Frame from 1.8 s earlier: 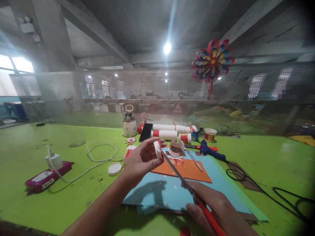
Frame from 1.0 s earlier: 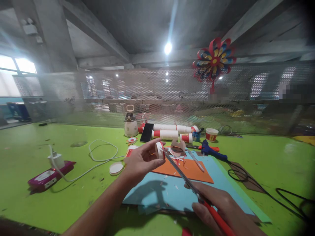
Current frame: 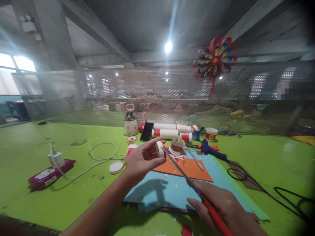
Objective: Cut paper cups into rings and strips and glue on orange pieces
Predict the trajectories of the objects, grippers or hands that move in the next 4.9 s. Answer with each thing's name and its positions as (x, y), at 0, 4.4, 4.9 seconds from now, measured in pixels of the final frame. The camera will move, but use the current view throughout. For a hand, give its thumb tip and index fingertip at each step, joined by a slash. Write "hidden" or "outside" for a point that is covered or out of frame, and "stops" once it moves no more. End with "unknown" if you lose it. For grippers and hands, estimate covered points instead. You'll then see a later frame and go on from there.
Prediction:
white paper cup base: (160, 149) (154, 159) (154, 154)
left hand: (167, 161)/(163, 140) (152, 149)/(157, 166) (149, 149)/(163, 152)

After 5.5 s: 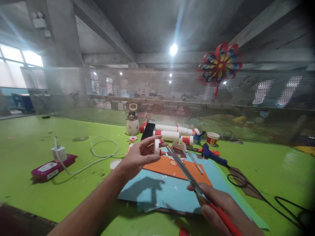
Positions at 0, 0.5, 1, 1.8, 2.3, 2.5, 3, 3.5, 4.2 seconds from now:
red-handled scissors: (199, 190) (196, 190) (191, 186) (193, 186) (194, 187) (194, 187) (193, 185) (194, 186) (195, 187)
white paper cup base: (156, 147) (157, 147) (158, 150) (159, 151) (159, 151) stops
right hand: (199, 206)/(185, 191) (192, 201)/(189, 186) (195, 198)/(191, 180) (197, 198)/(192, 181) (199, 198)/(193, 182) (197, 199)/(192, 183) (199, 196)/(192, 181) (200, 197)/(192, 182) (199, 196)/(190, 184)

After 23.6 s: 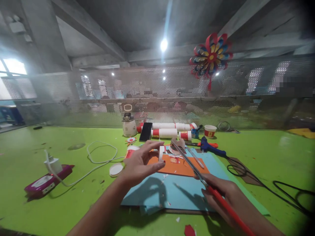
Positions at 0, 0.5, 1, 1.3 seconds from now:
red-handled scissors: (201, 178) (196, 182) (193, 183) (193, 183)
white paper cup base: (161, 154) (156, 148) (157, 151) (158, 152)
left hand: (164, 164)/(166, 145) (164, 155)/(158, 142) (164, 156)/(159, 142) (164, 159)/(159, 142)
right hand: (204, 190)/(196, 185) (207, 201)/(191, 182) (207, 197)/(191, 180) (208, 197)/(192, 181)

